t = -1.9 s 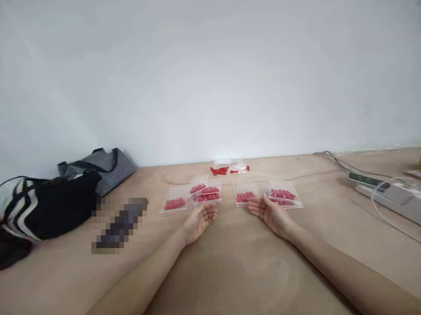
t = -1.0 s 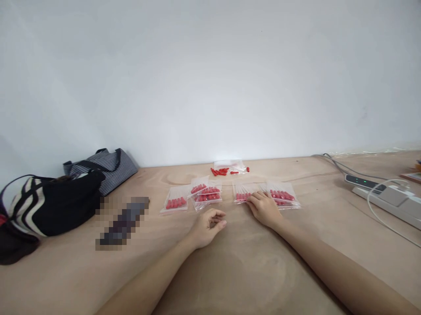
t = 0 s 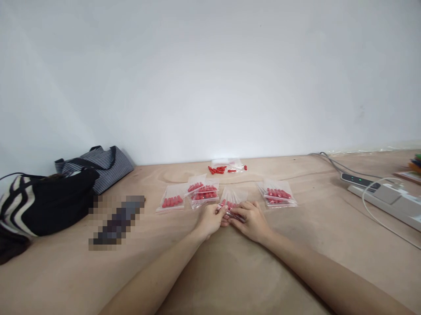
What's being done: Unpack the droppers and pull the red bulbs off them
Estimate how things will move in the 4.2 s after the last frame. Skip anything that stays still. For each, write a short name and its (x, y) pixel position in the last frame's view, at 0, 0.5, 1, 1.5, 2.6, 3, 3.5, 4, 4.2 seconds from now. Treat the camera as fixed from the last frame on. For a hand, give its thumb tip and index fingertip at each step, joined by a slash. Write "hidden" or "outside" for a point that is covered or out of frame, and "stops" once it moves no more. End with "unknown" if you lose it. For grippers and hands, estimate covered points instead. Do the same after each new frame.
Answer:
clear zip bag for droppers: (234, 200) (234, 200) (235, 200) (229, 199) (225, 217) stops
left hand: (231, 206)/(229, 213) (233, 205)/(229, 213) (234, 208)/(229, 212) (233, 207)/(229, 215) (220, 226)/(221, 227) (216, 223)/(216, 223) stops
right hand: (231, 218)/(229, 215) (230, 213)/(228, 217) (232, 207)/(230, 213) (232, 202)/(229, 208) (238, 218)/(235, 214) (235, 225)/(231, 215) (238, 224)/(236, 217) (236, 222)/(234, 214) (232, 223)/(232, 218)

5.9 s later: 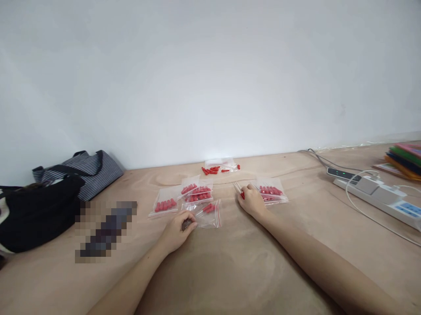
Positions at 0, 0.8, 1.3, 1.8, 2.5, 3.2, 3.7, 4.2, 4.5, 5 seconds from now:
clear zip bag for droppers: (206, 214) (211, 219) (212, 219) (212, 220) (209, 221) (195, 223) (168, 226) (160, 210) stops
clear zip bag for droppers: (165, 202) (165, 202) (165, 202) (165, 202) (165, 202) (165, 202) (165, 202) (166, 199) (168, 186) (223, 224)
pair of red-bulb droppers: hidden hidden hidden (222, 221) (257, 197) (245, 192) (245, 192) (249, 191) stops
left hand: (195, 223)/(195, 226) (200, 226)/(201, 220) (203, 228)/(212, 220) (203, 228)/(211, 217) (200, 228)/(205, 220) (207, 234)/(212, 219) (175, 223)/(177, 223) (166, 195)/(160, 190) (166, 191)/(169, 186) (212, 230)/(210, 215)
right hand: (241, 194)/(241, 195) (230, 215)/(225, 215) (226, 220)/(222, 218) (222, 226)/(224, 223) (262, 200)/(261, 199) (247, 193)/(245, 197) (248, 197)/(247, 199) (245, 207)/(244, 209) (241, 212)/(240, 214) (232, 220)/(230, 216)

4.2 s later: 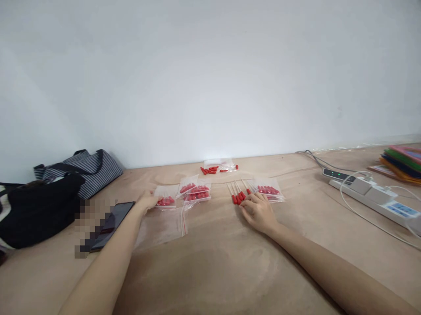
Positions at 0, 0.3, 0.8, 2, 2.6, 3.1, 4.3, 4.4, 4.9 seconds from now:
clear zip bag for droppers: (165, 198) (167, 184) (220, 222) (214, 225) (214, 224) (215, 225) (212, 227) stops
left hand: (165, 194)/(159, 189) (165, 190)/(168, 184) (209, 228)/(208, 213) (222, 237)/(226, 219) (221, 221)/(228, 212) (227, 218)/(234, 222) (222, 219)/(226, 225) (222, 219)/(226, 226) (217, 230)/(223, 216)
right hand: (242, 206)/(241, 208) (238, 211)/(237, 213) (229, 219)/(228, 215) (233, 219)/(234, 225) (232, 227)/(236, 234) (228, 224)/(235, 232) (230, 223)/(230, 227) (230, 222)/(232, 228) (235, 227)/(232, 230)

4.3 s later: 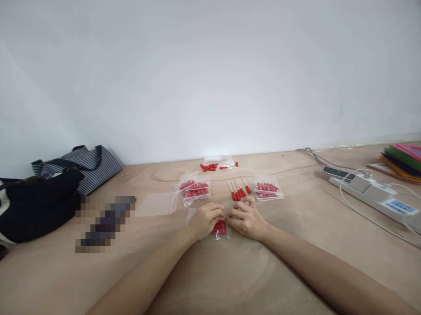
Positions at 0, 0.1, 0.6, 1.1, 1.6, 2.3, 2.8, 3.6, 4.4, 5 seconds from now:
bunch of red-bulb droppers: hidden hidden hidden hidden hidden (220, 219) (227, 211) (228, 188) (227, 193) (227, 193)
left hand: (221, 215)/(225, 221) (221, 215)/(225, 222) (215, 226)/(222, 212) (207, 234)/(213, 213) (206, 232)/(212, 213) (206, 232)/(211, 214) (203, 227)/(210, 214) (200, 227)/(208, 213) (201, 227)/(207, 213) (203, 230)/(209, 213)
right hand: (229, 219)/(228, 223) (229, 218)/(230, 224) (233, 223)/(231, 226) (224, 219)/(222, 220) (227, 224)/(223, 219) (222, 228)/(218, 223) (231, 215)/(227, 211) (227, 193)/(223, 191) (230, 205)/(229, 205) (218, 229)/(216, 218)

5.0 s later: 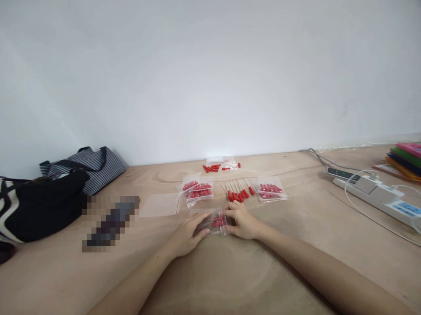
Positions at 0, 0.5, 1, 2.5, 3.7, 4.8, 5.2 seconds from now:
clear zip bag for droppers: (210, 220) (212, 221) (213, 222) (206, 228) (161, 208) stops
clear zip bag for droppers: (191, 183) (191, 183) (191, 183) (191, 183) (191, 183) (219, 206) (225, 225)
pair of red-bulb droppers: (216, 221) (226, 219) (222, 220) (244, 189) hidden hidden hidden
left hand: (207, 230)/(212, 214) (208, 231)/(214, 215) (207, 230)/(212, 214) (196, 232)/(192, 217) (175, 199)/(175, 196) (222, 223)/(230, 220) (236, 253)/(239, 235)
right hand: (222, 230)/(219, 219) (229, 223)/(224, 223) (220, 227)/(216, 222) (242, 192)/(244, 193) (238, 198)/(238, 199) (243, 196)/(239, 194) (248, 199)/(244, 199)

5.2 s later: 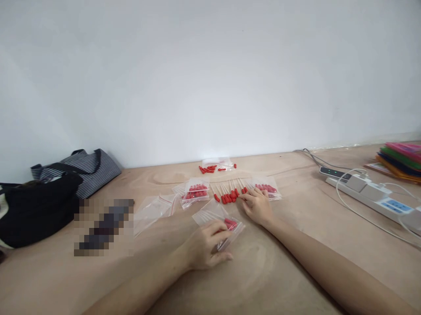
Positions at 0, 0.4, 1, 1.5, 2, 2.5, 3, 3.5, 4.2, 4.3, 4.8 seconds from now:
clear zip bag for droppers: (219, 226) (216, 233) (214, 230) (214, 231) (213, 232) (213, 230) (213, 231) (213, 233) (217, 225) stops
left hand: (230, 254)/(233, 236) (214, 246)/(214, 227) (219, 233)/(223, 217) (225, 219)/(232, 224) (230, 224)/(230, 225) (223, 217)/(227, 222) (224, 218)/(227, 224) (219, 223)/(227, 218) (212, 237)/(219, 216) stops
right hand: (243, 199)/(239, 200) (238, 218)/(243, 221) (230, 228)/(235, 237) (224, 229)/(235, 236) (224, 229)/(236, 236) (235, 220)/(231, 219) (234, 220)/(231, 226) (235, 225)/(234, 229) (227, 229)/(229, 225) (228, 238)/(228, 224) (233, 235)/(231, 228)

